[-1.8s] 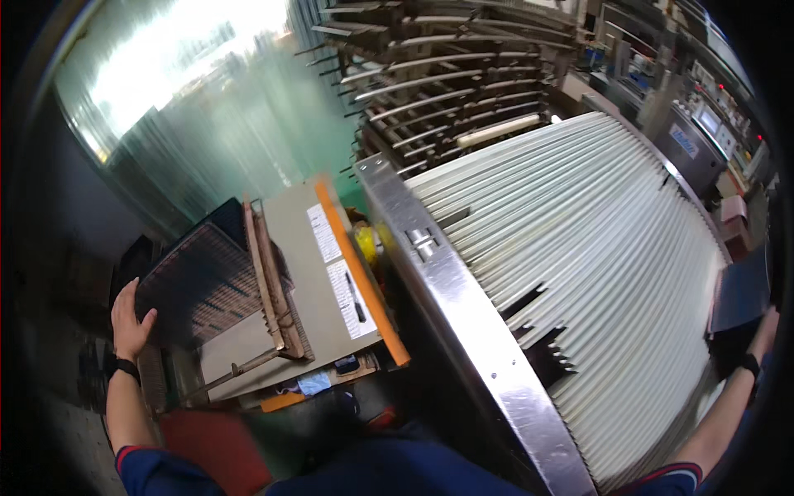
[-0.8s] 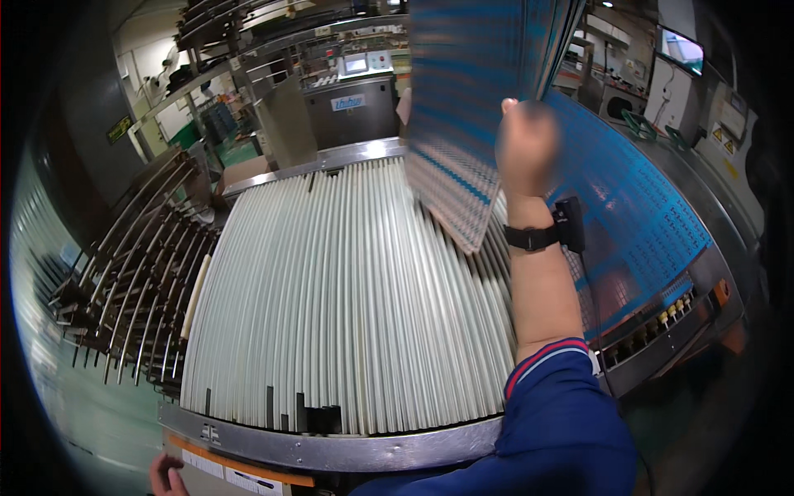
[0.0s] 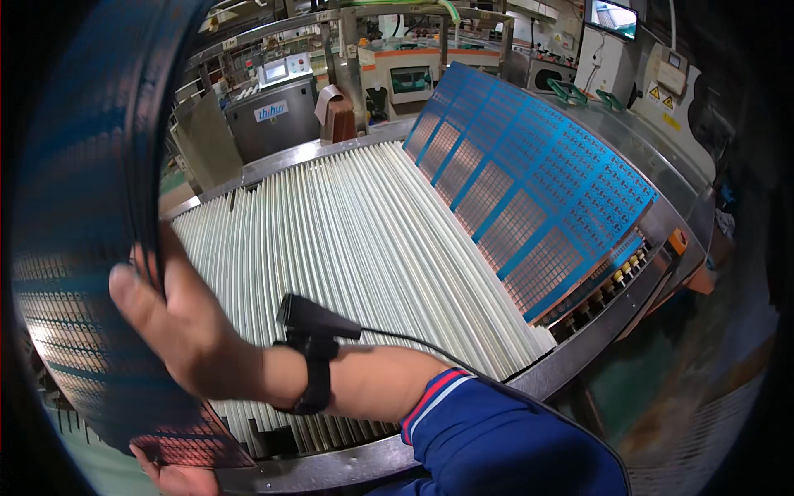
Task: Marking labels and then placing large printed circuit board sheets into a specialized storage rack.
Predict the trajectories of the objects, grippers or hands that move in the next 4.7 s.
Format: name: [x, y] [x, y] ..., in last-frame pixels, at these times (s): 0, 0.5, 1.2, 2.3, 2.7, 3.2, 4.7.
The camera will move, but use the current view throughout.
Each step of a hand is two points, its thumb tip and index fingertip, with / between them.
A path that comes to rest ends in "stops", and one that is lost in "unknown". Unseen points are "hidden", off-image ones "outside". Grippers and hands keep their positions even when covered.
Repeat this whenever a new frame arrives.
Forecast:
stack of blue and copper circuit board sheets: [93, 223] [129, 322] [201, 370] hidden hidden hidden hidden
left hand: [131, 452]/[141, 439] outside/[120, 478] outside unknown
right hand: [123, 271]/[132, 207] [230, 239]/[229, 219] [271, 337]/[250, 296] [119, 445]/[119, 438] unknown

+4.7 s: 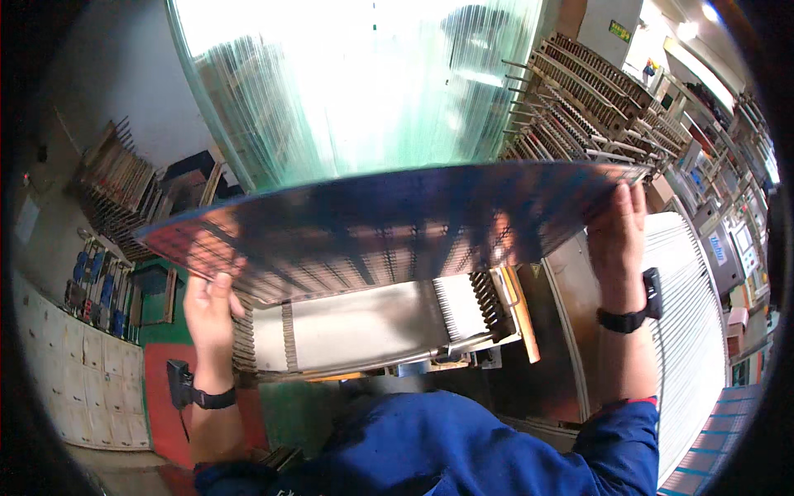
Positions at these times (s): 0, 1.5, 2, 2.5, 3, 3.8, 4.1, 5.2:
stack of blue and copper circuit board sheets: [391, 223] [246, 149] [283, 132] [293, 156] [315, 144] [355, 180] [333, 151] [372, 176]
left hand: [222, 270]/[217, 244] [145, 262]/[151, 257] [171, 240]/[170, 220] [193, 255]/[187, 235] [181, 241]/[178, 230] [191, 253]/[185, 242] [179, 247]/[177, 236] [193, 258]/[183, 241]
right hand: [625, 188]/[609, 170] [529, 144]/[521, 105] [545, 169]/[549, 133] [507, 179]/[513, 159] [498, 191]/[504, 174] [484, 228]/[495, 207] [529, 214]/[545, 185] [484, 230]/[497, 207]

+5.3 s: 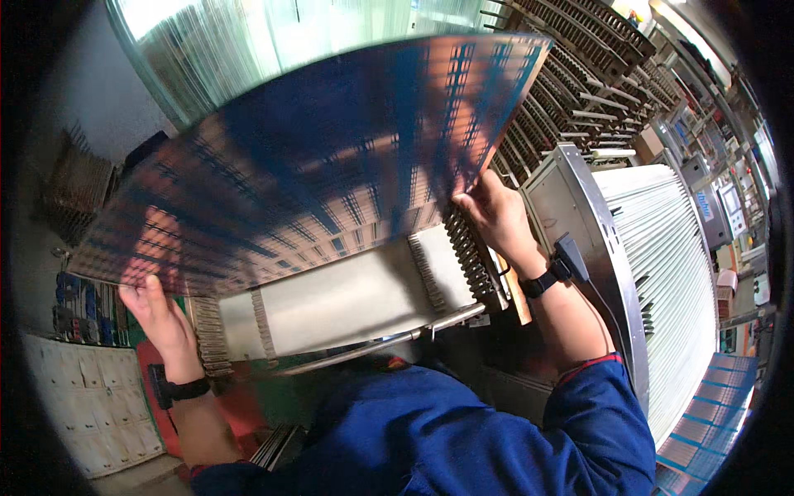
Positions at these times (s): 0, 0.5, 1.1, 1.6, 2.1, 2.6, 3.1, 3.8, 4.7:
stack of blue and copper circuit board sheets: [316, 161] [283, 136] [315, 154] [302, 145] [310, 155] [324, 170] [307, 163] [324, 178] [316, 187]
left hand: [149, 278]/[136, 260] [139, 285]/[125, 265] [148, 287]/[136, 270] [142, 282]/[132, 264] [151, 294]/[147, 278] [154, 296]/[145, 280] [148, 307]/[136, 293] [157, 303]/[145, 285] [159, 314]/[150, 299]
right hand: [459, 197]/[471, 169] [523, 184]/[529, 162] [464, 199]/[474, 175] [518, 205]/[525, 176] [479, 200]/[487, 183] [470, 214]/[484, 193] [498, 210]/[502, 189] [470, 218]/[484, 217] [503, 222]/[509, 210]

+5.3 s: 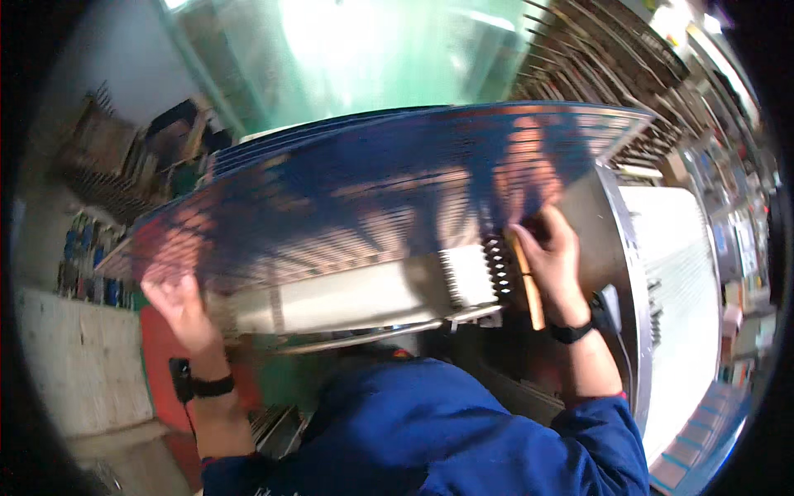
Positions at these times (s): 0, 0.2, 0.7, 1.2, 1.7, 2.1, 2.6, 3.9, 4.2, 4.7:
stack of blue and copper circuit board sheets: [366, 192] [357, 191] [360, 211] [347, 220] [347, 220] hidden hidden hidden hidden hidden
slotted metal rack of blue circuit boards: [360, 279] [360, 279] [360, 279] [360, 279] [360, 279] [356, 219] [350, 227] [345, 170] [337, 170] [334, 177]
left hand: [187, 272]/[165, 254] [193, 271]/[164, 251] [152, 280]/[124, 252] [225, 240]/[207, 166] [271, 280]/[254, 213] [345, 328]/[347, 295] [445, 339]/[434, 320] [339, 283]/[342, 254] [237, 206]/[234, 166] [234, 217]/[231, 176]
right hand: [517, 227]/[528, 212] [547, 229]/[549, 229] [558, 217]/[560, 193] [469, 182]/[469, 110] [462, 243]/[456, 175] [457, 332]/[451, 295] [460, 337]/[461, 313] [391, 286]/[413, 280] [498, 188]/[515, 173] [485, 161]/[496, 156]

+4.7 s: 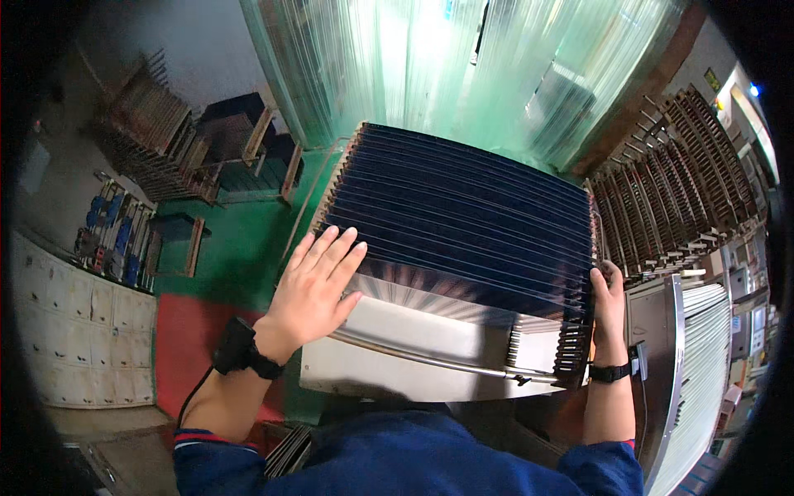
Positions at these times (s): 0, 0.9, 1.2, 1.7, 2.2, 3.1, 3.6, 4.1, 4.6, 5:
slotted metal rack of blue circuit boards: [453, 248] [465, 292] [462, 291] [458, 318] [443, 333] [432, 215] [383, 85] [420, 75] [425, 60] [423, 36]
left hand: [355, 291]/[361, 243] [355, 217]/[346, 189] [364, 220]/[352, 191] [385, 228]/[388, 196] [362, 209]/[378, 198] [371, 81]/[376, 96] [325, 54]/[327, 61] [351, 54]/[347, 55] [376, 43]/[366, 43] [388, 21]/[379, 22]
right hand: [600, 268]/[603, 258] [591, 362]/[592, 354] [593, 376]/[592, 367] [542, 446]/[542, 438] [531, 447]/[543, 443] [502, 364]/[495, 362] [489, 123]/[484, 128] [507, 97]/[509, 104] [506, 66]/[505, 71] [493, 41]/[493, 48]

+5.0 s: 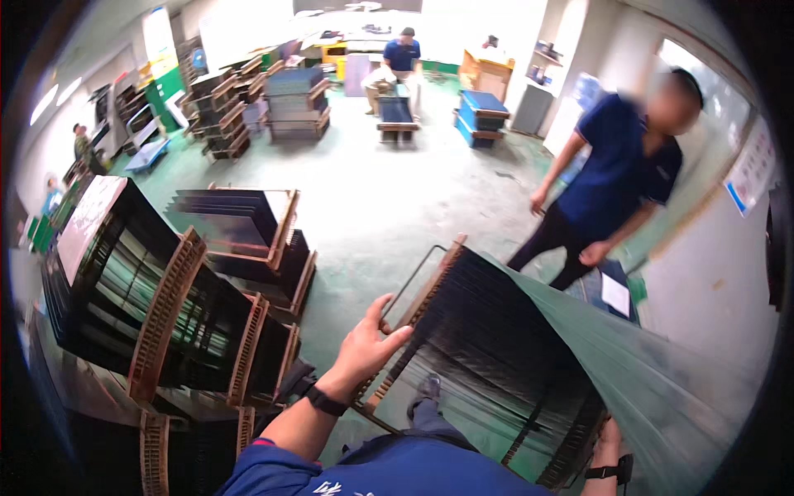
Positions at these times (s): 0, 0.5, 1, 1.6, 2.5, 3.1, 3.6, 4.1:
slotted metal rack of blue circuit boards: [490, 366] [448, 216] [416, 139] [376, 93] [352, 43] [343, 26] [327, 56] [315, 93]
left hand: [409, 334]/[386, 299] [392, 202]/[370, 193] [361, 124]/[349, 121] [333, 95]/[320, 99] [316, 58]/[314, 61] [284, 57]/[281, 62] [282, 90]/[280, 98] [298, 67]/[296, 72]
right hand: [619, 403]/[611, 404] [566, 239]/[564, 249] [502, 155]/[506, 164] [429, 89]/[439, 94] [390, 24]/[390, 27] outside/[343, 0] [323, 49]/[324, 50] [331, 87]/[333, 88]

